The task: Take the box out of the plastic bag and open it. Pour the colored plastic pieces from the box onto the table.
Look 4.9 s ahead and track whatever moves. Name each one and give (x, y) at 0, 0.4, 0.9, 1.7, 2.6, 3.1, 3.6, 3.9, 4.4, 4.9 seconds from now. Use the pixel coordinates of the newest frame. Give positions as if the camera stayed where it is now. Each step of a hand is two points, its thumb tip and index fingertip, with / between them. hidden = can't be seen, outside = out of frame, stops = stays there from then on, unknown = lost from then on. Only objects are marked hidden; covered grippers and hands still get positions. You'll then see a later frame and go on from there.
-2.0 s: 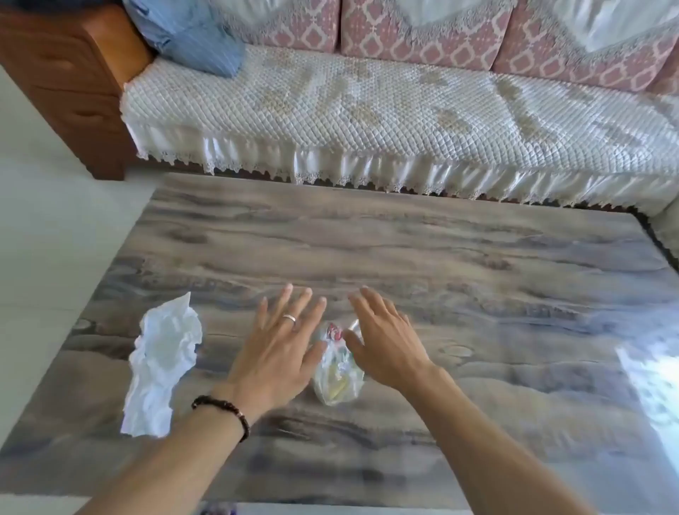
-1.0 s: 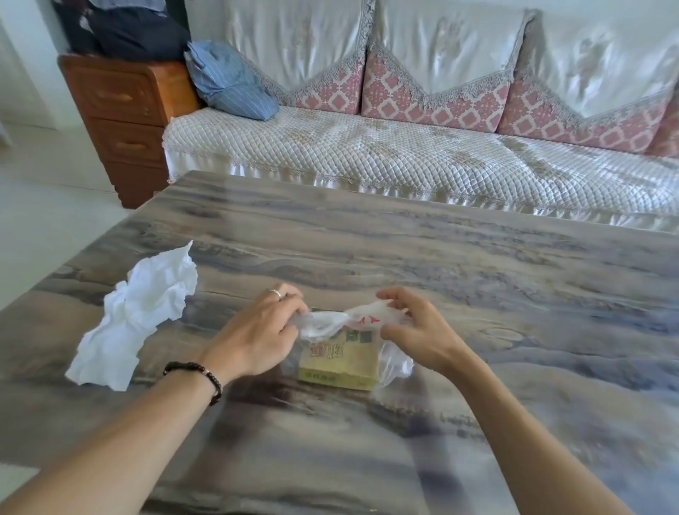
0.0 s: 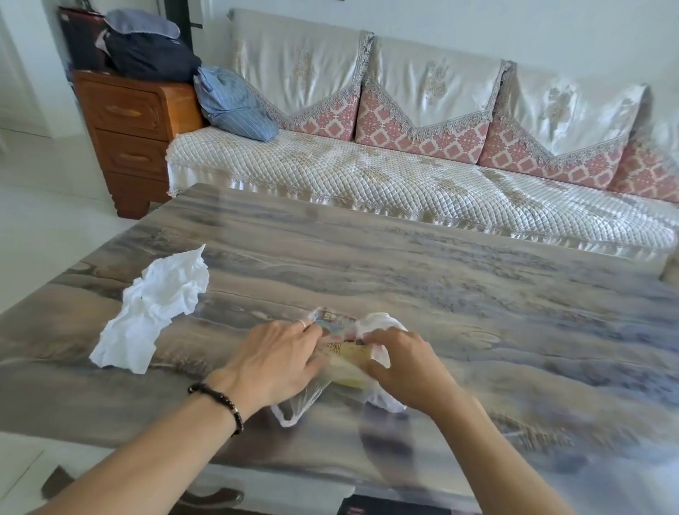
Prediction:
clear plastic bag with red print: (348, 361) (352, 353) (341, 354) (238, 220) (234, 231) stops
yellow and green box lid: (345, 356) (341, 338) (326, 331) (304, 286) (315, 328) (306, 327) (324, 292) (330, 276) (244, 271) (244, 271)
cardboard box base tray: hidden hidden hidden (300, 305) (316, 348) (312, 346) (318, 343) (322, 342) (315, 342) (315, 342)
small white printed card: hidden hidden hidden hidden hidden hidden (337, 300) (343, 281) (277, 291) (275, 290)
left hand: (333, 354)/(313, 345) (319, 375)/(317, 309) (316, 366)/(308, 290) (241, 268)/(220, 233) (309, 352)/(300, 295) (311, 353)/(293, 285) (318, 352)/(299, 302) (323, 347)/(309, 310) (305, 347)/(297, 315) (306, 337)/(303, 306)
right hand: (358, 355)/(356, 335) (340, 327)/(343, 318) (330, 307)/(345, 314) (323, 277)/(318, 289) (322, 358)/(328, 301) (312, 352)/(326, 311) (348, 290)/(362, 302) (375, 265)/(366, 283) (299, 270)/(306, 266) (277, 300)/(286, 288)

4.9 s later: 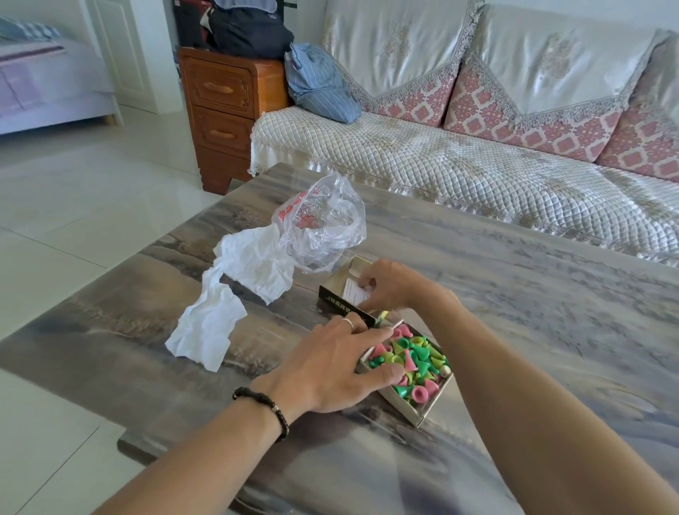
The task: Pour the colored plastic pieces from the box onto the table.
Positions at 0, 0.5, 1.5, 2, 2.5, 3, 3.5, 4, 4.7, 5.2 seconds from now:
cardboard box base tray: (407, 371) (409, 373) (407, 379) (372, 391) (369, 368) (330, 332) (331, 340) (320, 334) stops
small white printed card: (355, 292) (360, 283) (475, 339) (455, 337) stops
colored plastic cone pieces: (412, 364) (412, 364) (402, 371) (360, 383) (363, 361) (332, 331) (334, 334) (315, 332) (408, 342) (436, 362)
left hand: (400, 366)/(393, 321) (394, 336)/(386, 309) (412, 419)/(391, 308) (375, 411)/(379, 311) (361, 399)/(357, 286) (328, 349)/(338, 298) (335, 311)/(320, 319) (322, 267)/(319, 298) (407, 286)/(380, 318) (435, 317)/(423, 329)
right hand: (357, 305)/(367, 291) (363, 301)/(360, 274) (422, 343)/(418, 346) (356, 346)/(359, 340) (371, 293)/(393, 330) (392, 301)/(405, 330) (343, 316)/(340, 314) (324, 306)/(334, 310) (448, 309)/(469, 337) (448, 315)/(444, 339)

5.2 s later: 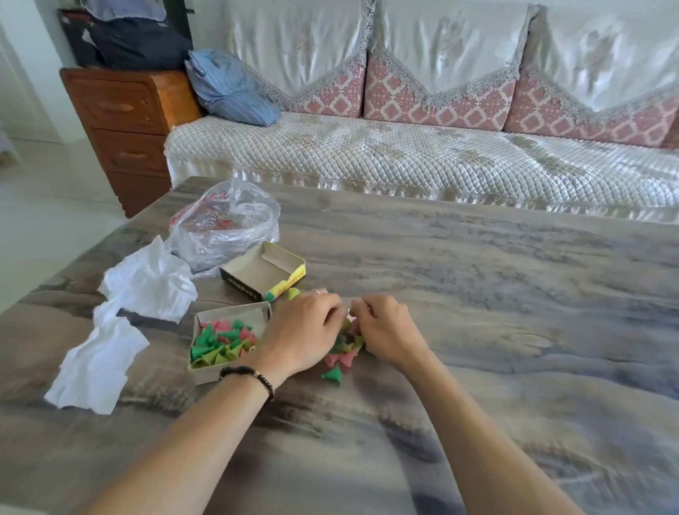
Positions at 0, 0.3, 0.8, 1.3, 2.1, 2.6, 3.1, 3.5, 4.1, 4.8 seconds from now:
colored plastic cone pieces: (344, 348) (323, 329) (323, 329) (323, 329) (223, 350) (338, 342) stops
left hand: (343, 304)/(336, 318) (267, 305)/(274, 302) (226, 332)/(233, 334) (229, 323)/(231, 328) (229, 307)/(230, 314) (330, 330)/(329, 327) (317, 337)/(321, 313) (223, 345)/(245, 319) (219, 326)/(218, 338) (315, 326)/(315, 333)
right hand: (359, 300)/(361, 323) (337, 295)/(337, 305) (232, 336)/(253, 336) (236, 332)/(260, 335) (245, 337)/(250, 339) (382, 328)/(375, 328) (371, 321)/(365, 311) (239, 342)/(239, 330) (233, 319)/(250, 342) (373, 287)/(383, 317)

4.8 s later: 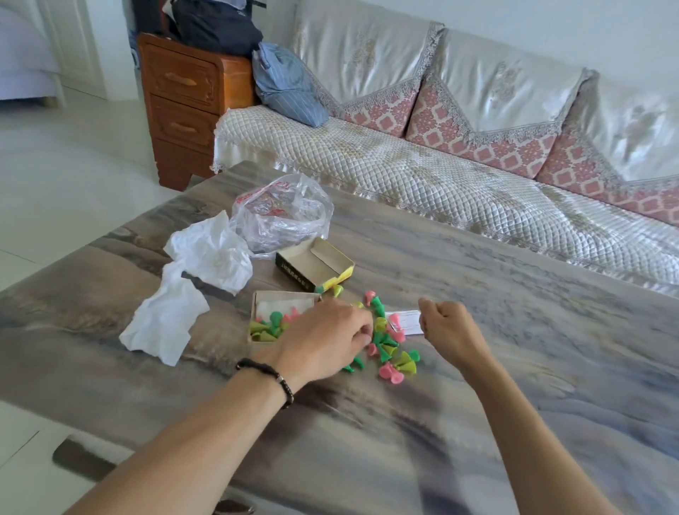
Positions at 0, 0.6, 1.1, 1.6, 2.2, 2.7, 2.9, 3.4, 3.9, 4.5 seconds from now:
cardboard box base tray: (278, 321) (278, 321) (291, 327) (279, 327) (284, 328) (284, 328) (284, 328) (284, 328) (284, 328) (271, 326)
colored plastic cone pieces: (387, 342) (387, 342) (387, 342) (387, 342) (387, 342) (387, 342) (387, 342) (402, 349) (414, 351) (384, 344)
left hand: (371, 325)/(368, 331) (392, 347)/(397, 321) (308, 364)/(299, 312) (293, 362)/(265, 334) (279, 303)/(266, 328) (290, 273)/(270, 303) (337, 287)/(313, 311) (406, 333)/(389, 329) (392, 333)/(386, 315) (285, 363)/(275, 330)
right hand: (422, 301)/(430, 331) (427, 304)/(413, 329) (328, 329)/(326, 324) (301, 319)/(289, 328) (293, 288)/(317, 326) (338, 258)/(344, 306) (402, 271)/(408, 314) (424, 312)/(429, 347) (438, 308)/(423, 336) (298, 330)/(287, 320)

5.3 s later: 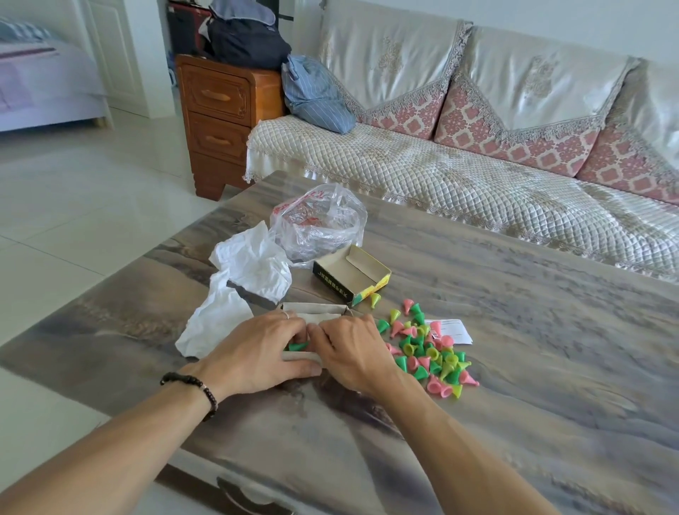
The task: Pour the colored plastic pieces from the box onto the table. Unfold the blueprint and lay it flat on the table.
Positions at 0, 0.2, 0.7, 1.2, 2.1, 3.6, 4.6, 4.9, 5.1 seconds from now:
cardboard box base tray: (310, 332) (312, 335) (318, 335) (322, 329) (301, 315) stops
colored plastic cone pieces: (426, 353) (426, 353) (426, 353) (426, 353) (451, 363) (443, 358) stops
white printed game board sheet: (312, 316) (312, 316) (312, 316) (312, 316) (312, 316) (446, 279) outside outside outside
left hand: (322, 369)/(296, 347) (334, 359)/(311, 340) (326, 326)/(291, 343) (338, 299)/(308, 317) (439, 358)/(418, 348) (471, 352)/(412, 227) outside outside outside
right hand: (313, 324)/(327, 349) (324, 295)/(345, 329) (384, 296)/(402, 333) (383, 298)/(401, 338) (457, 331)/(468, 366) (461, 265)/(458, 271) outside outside outside

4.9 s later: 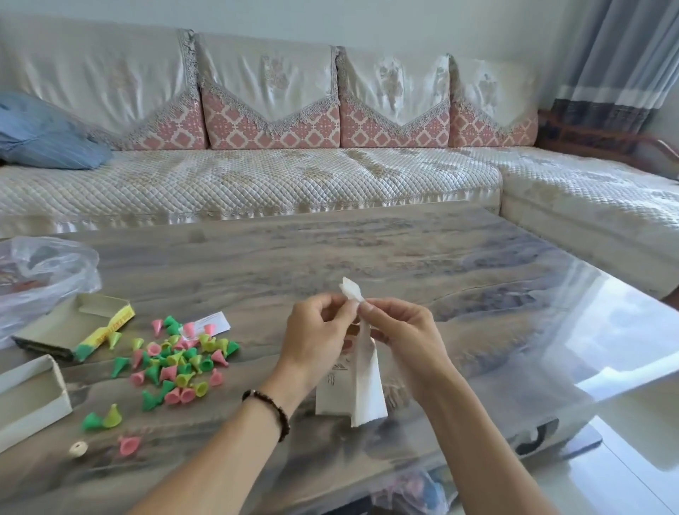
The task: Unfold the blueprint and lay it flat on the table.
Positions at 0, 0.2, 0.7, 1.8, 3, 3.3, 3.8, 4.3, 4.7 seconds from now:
white printed game board sheet: (355, 361) (352, 357) (361, 347) (419, 357) (436, 306) (401, 283) (379, 310) (392, 298) (394, 314)
left hand: (357, 298)/(363, 310) (349, 302)/(358, 311) (356, 284)/(361, 296) (386, 358)/(381, 356) (371, 296)/(353, 320) (331, 285)/(335, 304) (340, 329)/(336, 304) (345, 337)/(351, 333) (352, 339)/(344, 348)
right hand: (360, 304)/(352, 306) (361, 306)/(353, 308) (383, 286)/(382, 289) (434, 346)/(415, 328) (441, 235)/(452, 238) (443, 233)/(455, 222) (395, 306)/(396, 317) (412, 275)/(395, 272) (441, 242)/(425, 263)

